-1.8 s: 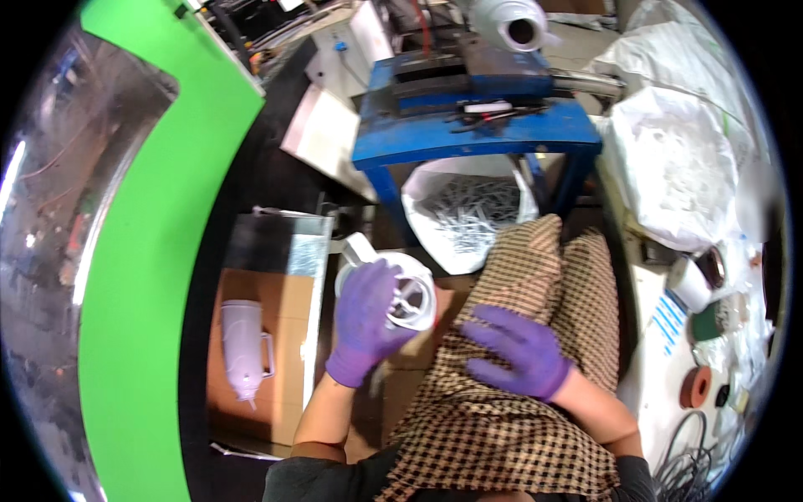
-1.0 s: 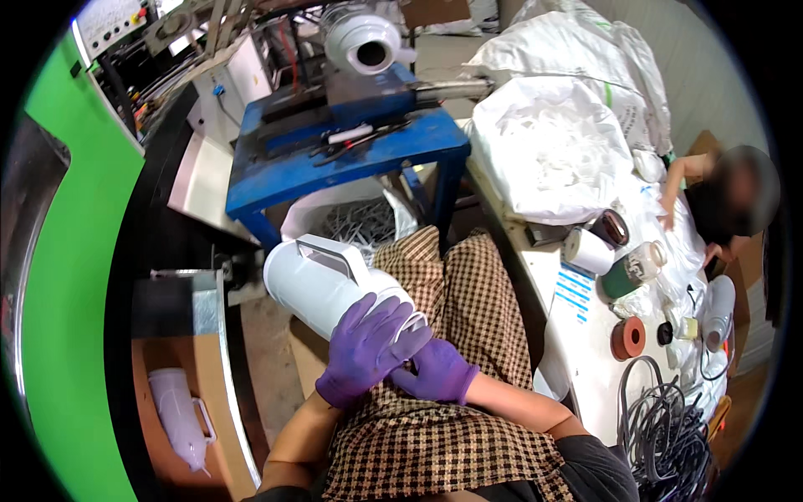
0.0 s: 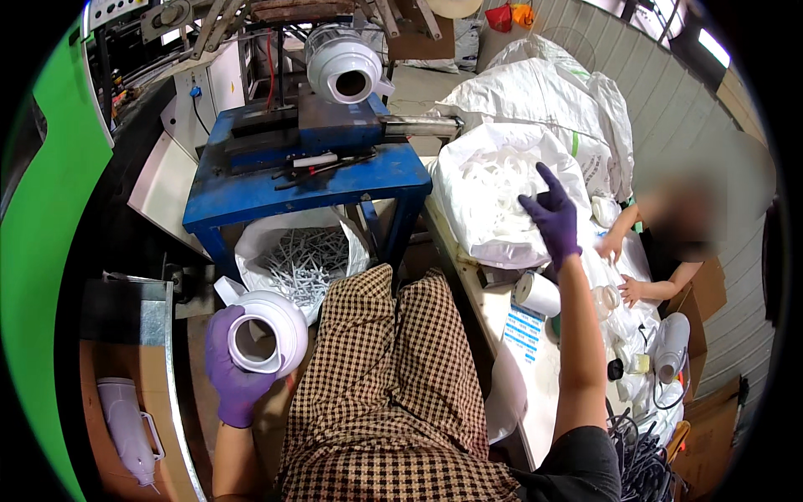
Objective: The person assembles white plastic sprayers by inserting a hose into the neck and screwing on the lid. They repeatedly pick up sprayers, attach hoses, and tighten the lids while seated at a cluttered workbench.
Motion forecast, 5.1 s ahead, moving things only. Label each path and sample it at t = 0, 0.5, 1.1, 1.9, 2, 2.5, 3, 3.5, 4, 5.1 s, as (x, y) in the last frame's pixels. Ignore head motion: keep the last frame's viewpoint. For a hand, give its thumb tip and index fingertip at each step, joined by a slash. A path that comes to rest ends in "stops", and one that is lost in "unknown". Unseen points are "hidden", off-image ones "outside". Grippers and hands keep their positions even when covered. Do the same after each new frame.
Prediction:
white plastic thermos jug: (266, 331) (280, 332) (288, 325) (364, 300) (385, 287) (411, 302) (401, 304) (387, 299) (270, 266) (366, 58)
white plastic thermos jug: (344, 68) (344, 68) (344, 68) (344, 68) (344, 68) (344, 68) (344, 68) (344, 68) (346, 68) (470, 356)
translucent white sealing ring: (527, 188) (363, 328) (333, 345) hidden hidden hidden hidden hidden hidden hidden
small blue and white sticker: hidden hidden hidden hidden hidden (531, 350) (426, 249) (405, 233) hidden hidden
left hand: (280, 352)/(240, 310) (319, 355)/(285, 307) (344, 358)/(323, 298) (368, 380)/(373, 353) (365, 402)/(382, 385) (376, 420)/(401, 415) (380, 419)/(403, 413) (351, 418)/(345, 377) (250, 376)/(216, 338) (380, 134)/(406, 105)
right hand: (524, 200)/(525, 185) (365, 351)/(365, 341) (357, 360)/(340, 355) (440, 381)/(439, 359) (506, 359)/(517, 339) (530, 359)/(535, 354) (437, 241)/(438, 242) (406, 225)/(422, 208) (345, 122)/(359, 101) (493, 355)/(505, 321)

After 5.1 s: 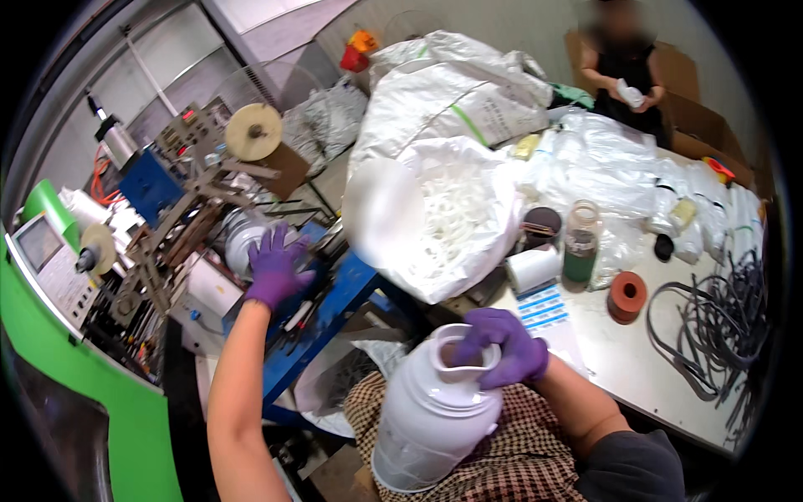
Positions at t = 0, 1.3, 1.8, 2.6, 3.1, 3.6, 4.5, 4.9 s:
white plastic thermos jug: (248, 241) hidden hidden (235, 274) stops
white plastic thermos jug: (435, 412) (407, 370) (396, 374) (420, 401) (406, 421) (412, 413) (386, 431) (355, 449)
gray curved plastic handle: hidden hidden hidden hidden (664, 282) (393, 189) (288, 292) (281, 296)
left hand: (306, 276)/(305, 240) (342, 321)/(371, 313) (335, 330)/(367, 319) (320, 333)/(342, 323) (332, 343)/(347, 338) (317, 336)/(354, 325) (310, 386)/(315, 364) (289, 411)/(309, 412)
right hand: (467, 394)/(459, 359) (600, 91)/(603, 87) (575, 107)/(577, 102) (621, 440)/(609, 439) (667, 323)/(665, 312) (500, 243)/(480, 228) (374, 303)/(342, 283) (342, 365)/(309, 338)

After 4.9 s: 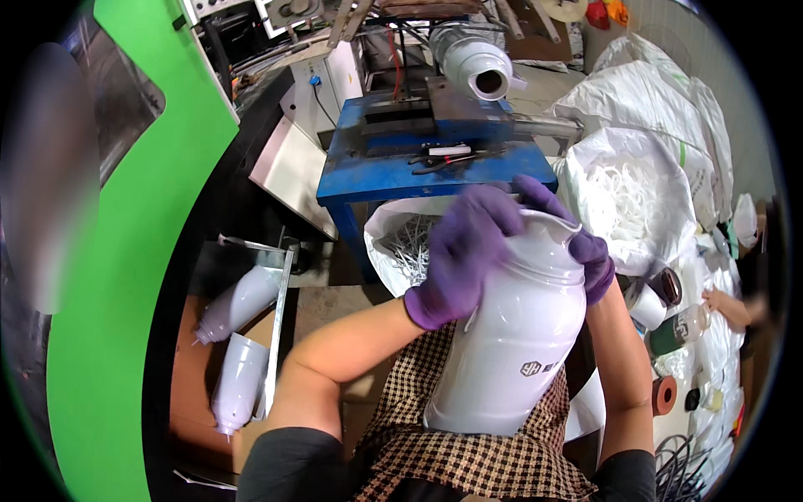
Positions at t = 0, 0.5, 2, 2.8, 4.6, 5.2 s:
white plastic thermos jug: (512, 329) (471, 321) (515, 290) (454, 326) hidden hidden
white plastic thermos jug: (240, 382) (240, 382) (240, 382) (240, 382) (240, 382) (280, 322)
gray curved plastic handle: (543, 129) (532, 123) (679, 208) (626, 207) hidden hidden
left hand: (505, 240)/(503, 255) (460, 157)/(520, 197) (440, 338)/(454, 330) (456, 358)/(481, 366) (214, 422)/(226, 413) (299, 336)/(276, 311)
right hand: (586, 244)/(522, 185) (567, 227)/(545, 200) (639, 279)/(636, 252) (609, 287)/(595, 251) unknown

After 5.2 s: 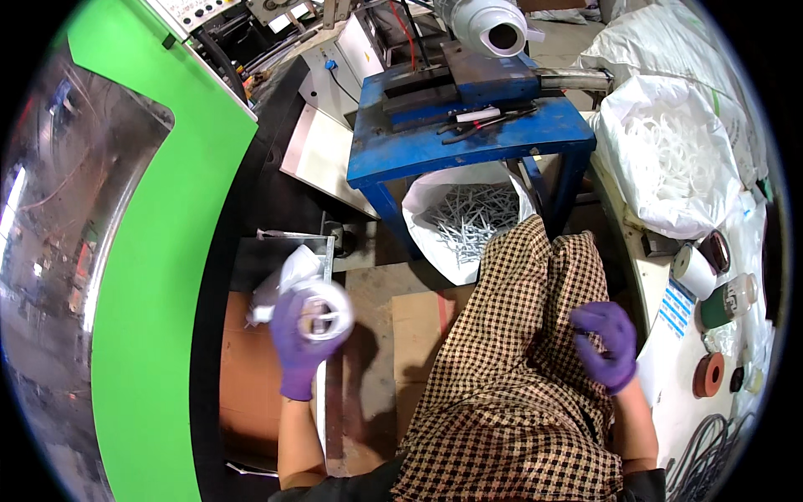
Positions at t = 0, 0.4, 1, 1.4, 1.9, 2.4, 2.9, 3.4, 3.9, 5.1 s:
white plastic thermos jug: (314, 314) (450, 300) (461, 274) (487, 258) (418, 211) (443, 295) (496, 282) (517, 282) (569, 241) (566, 265)
translucent white sealing ring: hidden hidden hidden hidden (672, 157) (677, 159) (474, 294) hidden hidden hidden
left hand: (338, 324)/(312, 302) (496, 358)/(491, 304) (501, 347)/(535, 313) (500, 310)/(511, 278) (390, 229)/(305, 200) (441, 316)/(399, 242) (482, 323)/(465, 230) (512, 331)/(530, 270) (525, 346)/(563, 345) (528, 393)/(560, 403)
right hand: (580, 339)/(575, 321) (486, 358)/(473, 337) (493, 363)/(505, 334) (473, 346)/(470, 308) (679, 179)/(669, 168) (668, 178)/(669, 177) (477, 320)/(471, 308) (487, 323)/(485, 314) (632, 332)/(643, 312) (581, 201)/(590, 192)

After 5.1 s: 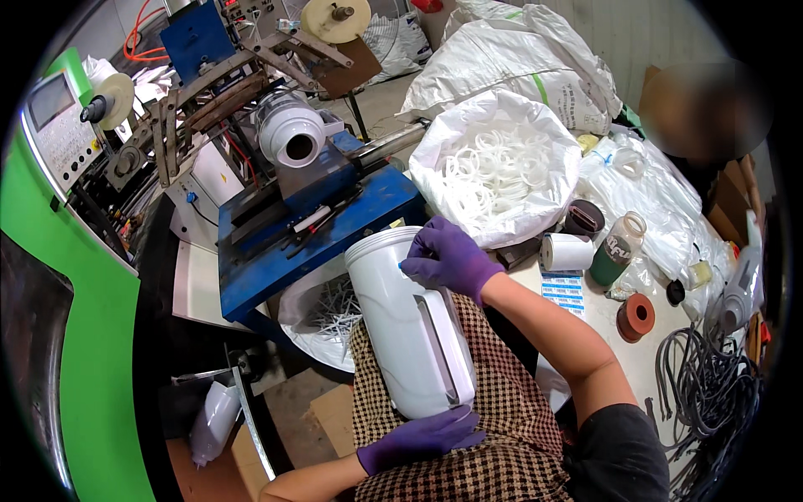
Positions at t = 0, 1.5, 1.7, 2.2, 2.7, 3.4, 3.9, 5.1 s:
white plastic thermos jug: (291, 132) (540, 368) (532, 355) (514, 370) (411, 331) (438, 351) (430, 362) (405, 374)
white plastic thermos jug: (412, 326) (292, 142) (293, 128) stops
gray curved plastic handle: hidden hidden hidden hidden (666, 339) (622, 133) (381, 165) (356, 159)
left hand: (451, 434)/(486, 428) (321, 197)/(291, 154) (319, 156)/(324, 125) (498, 344)/(545, 260) (378, 195)/(371, 203) (373, 234)/(398, 237) (322, 273)/(347, 259) (283, 238)/(362, 254)
right hand: (407, 265)/(415, 252) (666, 323)/(633, 279) (642, 318)/(621, 288) (555, 341)/(561, 297) (655, 380)/(656, 378) (636, 262)/(633, 235) (486, 220)/(458, 202) (456, 213)/(410, 200)

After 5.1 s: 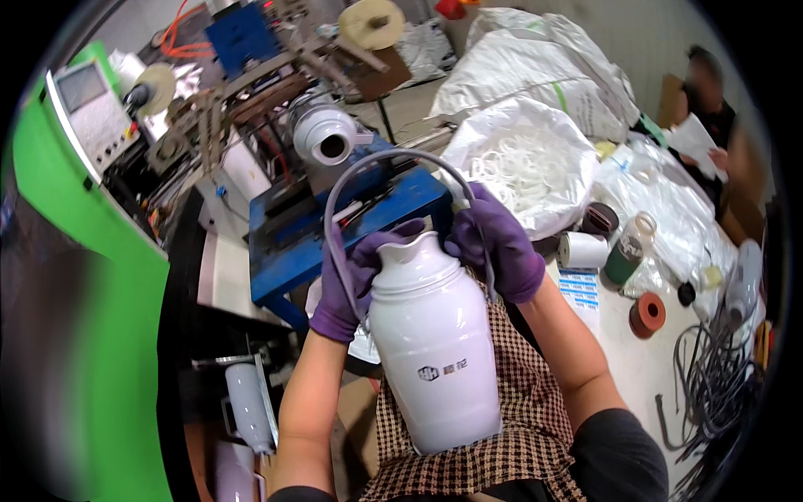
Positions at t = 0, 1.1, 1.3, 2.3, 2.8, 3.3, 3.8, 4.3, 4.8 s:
white plastic thermos jug: (433, 349) (465, 344) (479, 339) hidden hidden hidden hidden hidden hidden
white plastic thermos jug: (248, 405) (248, 405) (248, 405) (248, 405) (249, 406) (230, 403) (319, 393) (326, 383) (341, 375)
gray curved plastic handle: (398, 152) (461, 151) (498, 147) hidden hidden hidden hidden hidden hidden
left hand: (327, 220)/(399, 236) (405, 225)/(433, 213) (421, 254)/(423, 230) (332, 353)/(337, 350) (264, 448)/(267, 451) (234, 425)/(225, 425) (366, 417)/(353, 406) (386, 396)/(348, 365) (411, 394)/(403, 365)
right hand: (484, 201)/(443, 190) (504, 191)/(460, 193) (513, 246)/(494, 219) unknown

